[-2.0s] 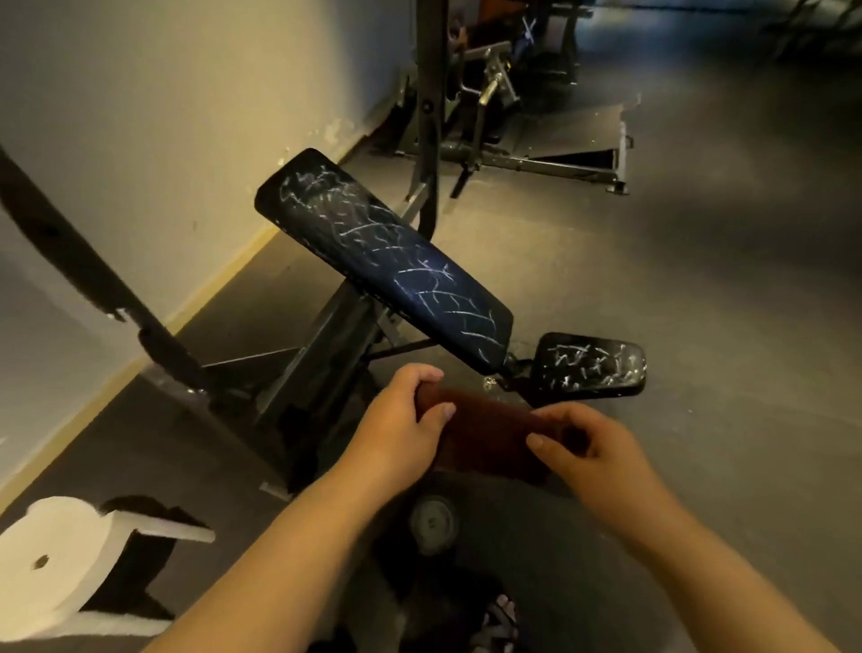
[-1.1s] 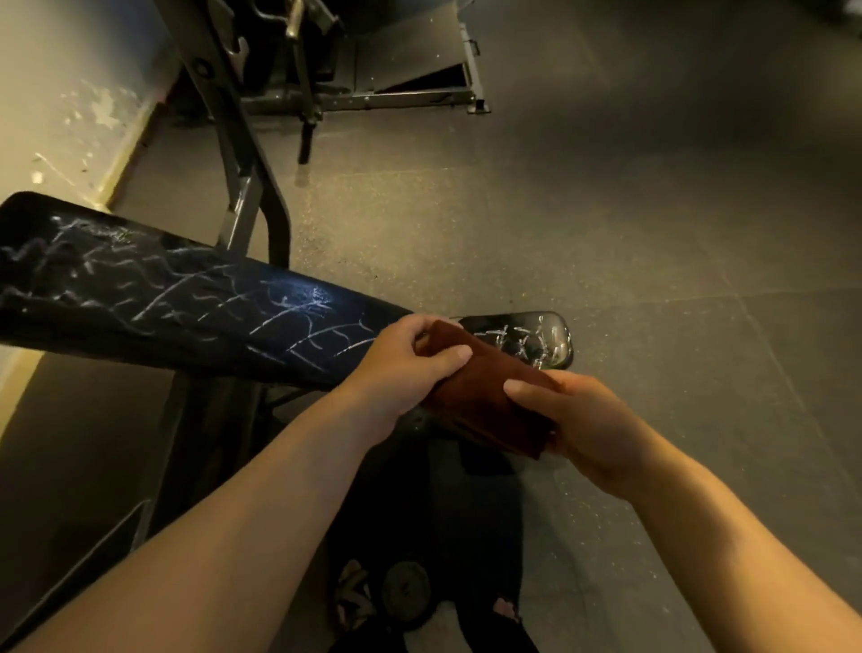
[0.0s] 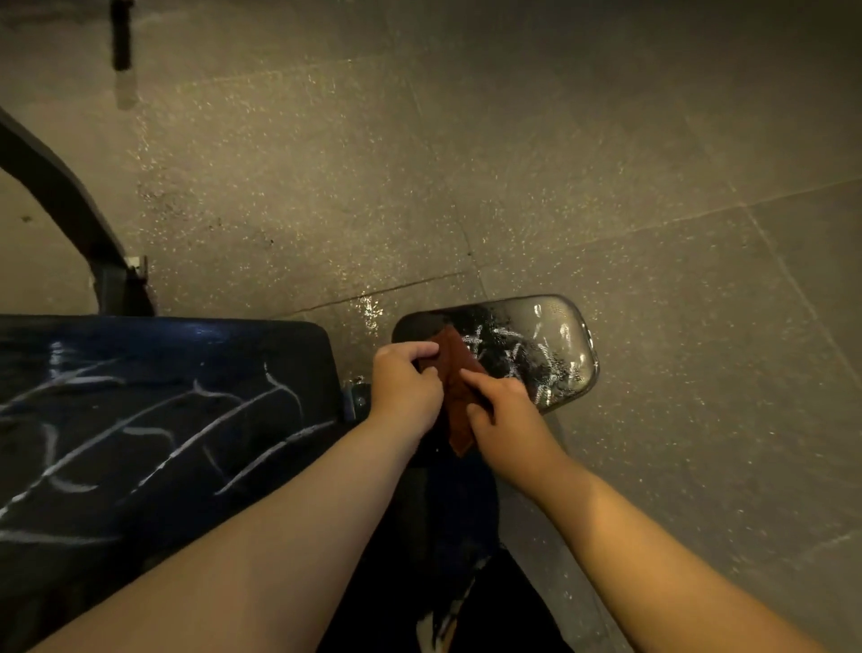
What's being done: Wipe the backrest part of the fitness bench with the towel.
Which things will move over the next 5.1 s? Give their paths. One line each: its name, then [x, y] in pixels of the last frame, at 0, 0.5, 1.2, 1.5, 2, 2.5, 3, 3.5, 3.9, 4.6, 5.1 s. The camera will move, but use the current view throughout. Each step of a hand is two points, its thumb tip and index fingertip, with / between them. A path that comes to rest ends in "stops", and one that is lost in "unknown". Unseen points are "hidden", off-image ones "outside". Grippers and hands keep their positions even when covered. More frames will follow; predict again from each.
reddish-brown towel: [455, 384] [452, 348] [447, 399] [448, 399] [463, 372] [469, 372] [478, 356] [472, 349] [475, 348] [475, 358] [482, 378]
left hand: [430, 361]/[441, 341] [450, 348]/[432, 322] [436, 376]/[418, 350] [454, 384]/[436, 350] [473, 359]/[457, 328] [461, 354]/[444, 325] [484, 344]/[463, 311] [479, 343]/[464, 310] [479, 345]/[467, 312] [484, 367]/[473, 320] [490, 378]/[486, 338]
right hand: [472, 403]/[461, 365] [466, 386]/[467, 353] [483, 386]/[489, 350] [498, 391]/[495, 352] [512, 389]/[506, 345] [513, 390]/[506, 353] [506, 379]/[502, 352] [508, 378]/[499, 352] [506, 376]/[502, 351] stops

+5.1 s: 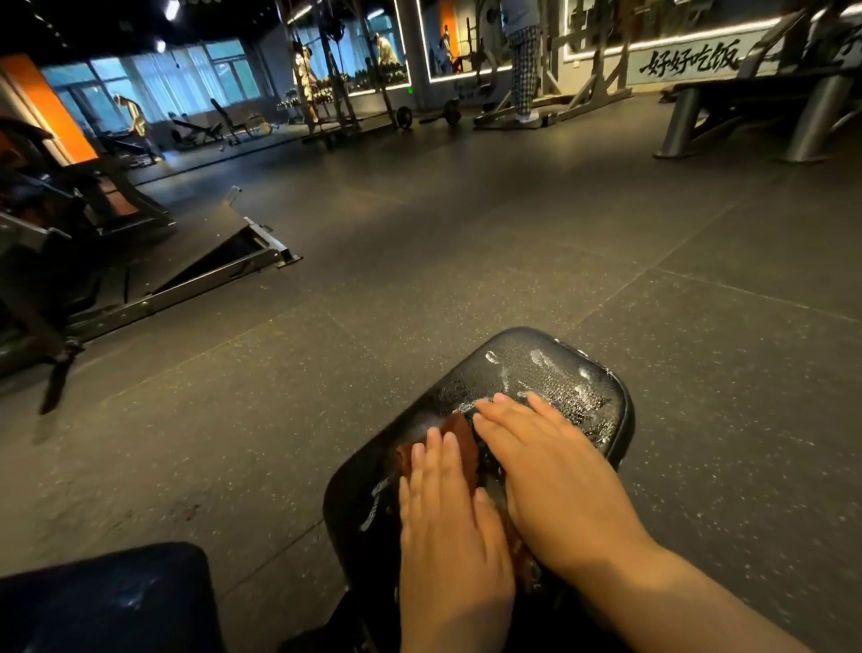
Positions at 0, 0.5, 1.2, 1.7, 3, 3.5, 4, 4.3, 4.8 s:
reddish-brown towel: [461, 485] [450, 481] [460, 431] [479, 434] [513, 388] [509, 368] [509, 375] [460, 393] [440, 448]
left hand: [472, 476]/[434, 416] [462, 477]/[421, 424] [478, 427]/[446, 381] [502, 441]/[470, 385] [518, 389]/[495, 340] [516, 357]/[489, 321] [516, 362]/[488, 325] [459, 385]/[435, 355] [444, 442]/[416, 398]
right hand: [502, 465]/[480, 429] [509, 462]/[481, 424] [521, 443]/[500, 413] [524, 441]/[500, 410] [571, 417]/[534, 360] [591, 407]/[563, 349] [594, 403]/[566, 351] [537, 427]/[510, 376] [529, 441]/[505, 396]

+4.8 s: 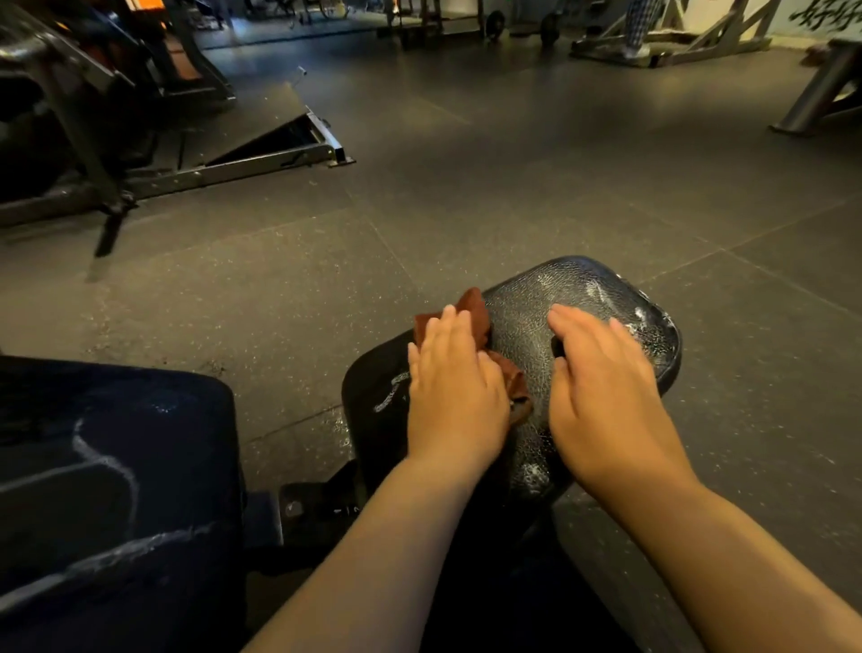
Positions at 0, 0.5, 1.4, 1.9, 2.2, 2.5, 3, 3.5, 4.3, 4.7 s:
reddish-brown towel: [469, 353] [441, 396] [400, 445] [403, 430] [426, 415] [396, 383] [413, 393] [429, 461] [475, 464] [453, 427]
left hand: [475, 347]/[456, 301] [452, 398]/[432, 347] [414, 460]/[384, 401] [406, 420]/[380, 380] [449, 419]/[424, 365] [407, 362]/[379, 335] [428, 384]/[393, 351] [449, 476]/[421, 414] [500, 481]/[464, 409] [483, 427]/[438, 372]
right hand: [563, 364]/[550, 317] [509, 405]/[482, 363] [491, 419]/[467, 375] [484, 420]/[465, 375] [491, 417]/[469, 372] [495, 416]/[468, 372] [497, 413]/[469, 370] [507, 414]/[470, 369] [523, 407]/[494, 363] [528, 395]/[504, 357]

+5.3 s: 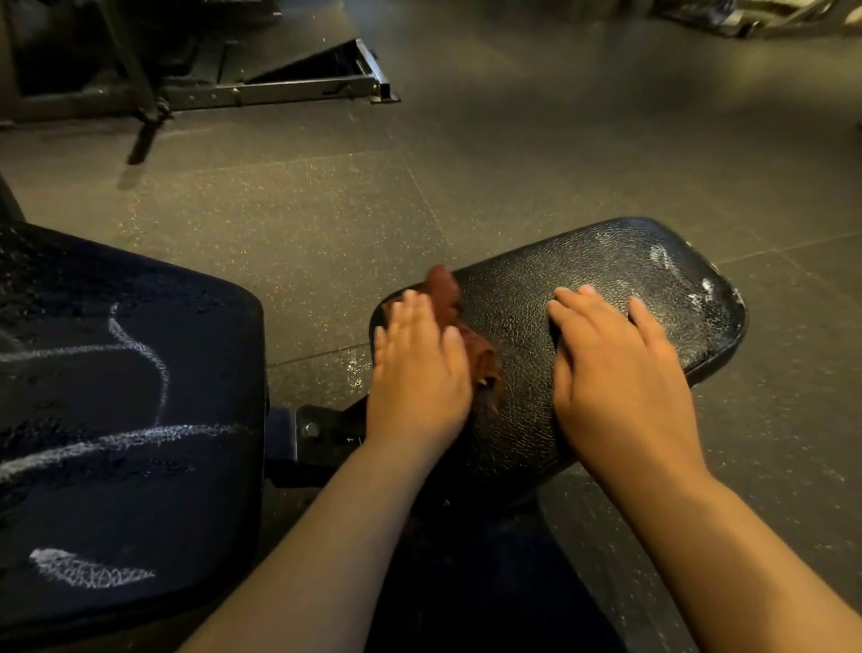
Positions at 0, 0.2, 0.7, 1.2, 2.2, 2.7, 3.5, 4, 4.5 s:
reddish-brown towel: [438, 330] [487, 321] [516, 309] [509, 276] [553, 322] [533, 307] [613, 251] [674, 272] [661, 268]
left hand: [446, 325]/[417, 287] [508, 318]/[477, 268] [526, 312]/[507, 258] [517, 263]/[493, 227] [568, 341]/[559, 280] [555, 307]/[535, 257] [649, 239]/[638, 196] [694, 280]/[713, 228] [668, 265]/[680, 216]
right hand: [563, 352]/[553, 306] [571, 341]/[569, 301] [592, 338]/[587, 292] [619, 328]/[614, 278] [616, 352]/[611, 304] [603, 317]/[609, 252] [701, 322]/[700, 241] [726, 325]/[734, 242] [749, 333]/[742, 258]

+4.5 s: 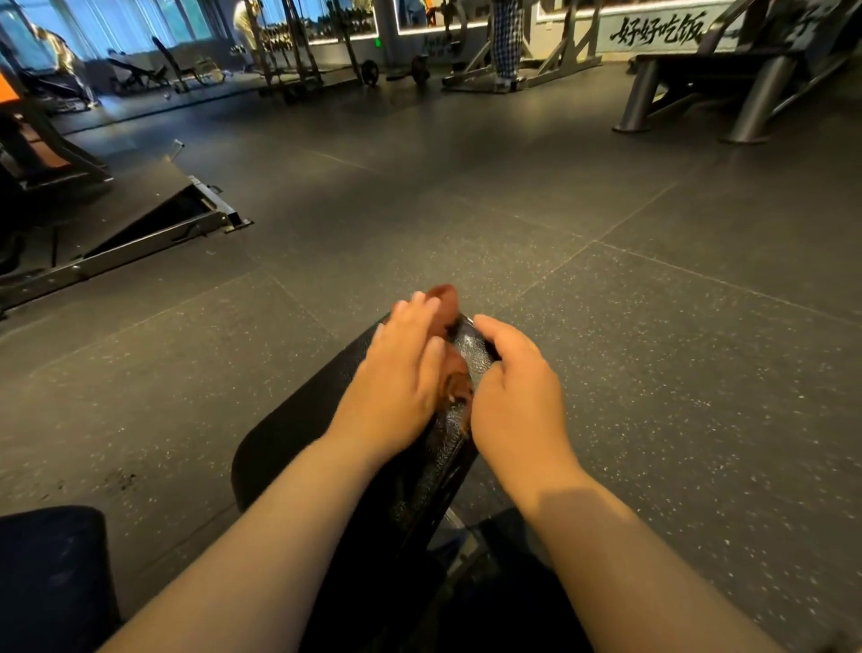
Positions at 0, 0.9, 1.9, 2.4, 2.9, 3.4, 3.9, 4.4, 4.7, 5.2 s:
reddish-brown towel: [434, 339] [429, 326] [458, 347] [425, 405] [314, 443] [311, 486] [365, 410] [354, 429] [375, 384] [379, 399]
left hand: [433, 338]/[432, 295] [431, 316]/[421, 281] [470, 361]/[468, 312] [429, 416]/[423, 359] [307, 441]/[279, 411] [349, 538]/[284, 470] [309, 543]/[296, 485] [309, 553]/[295, 490] [306, 556]/[295, 490] [316, 501]/[291, 455]
right hand: [502, 370]/[477, 315] [504, 359]/[485, 315] [504, 363]/[498, 313] [483, 374]/[468, 325] [402, 458]/[402, 385] [313, 523]/[301, 445] [385, 433]/[376, 385] [355, 492]/[348, 443] [392, 431]/[368, 390] [393, 460]/[367, 418]

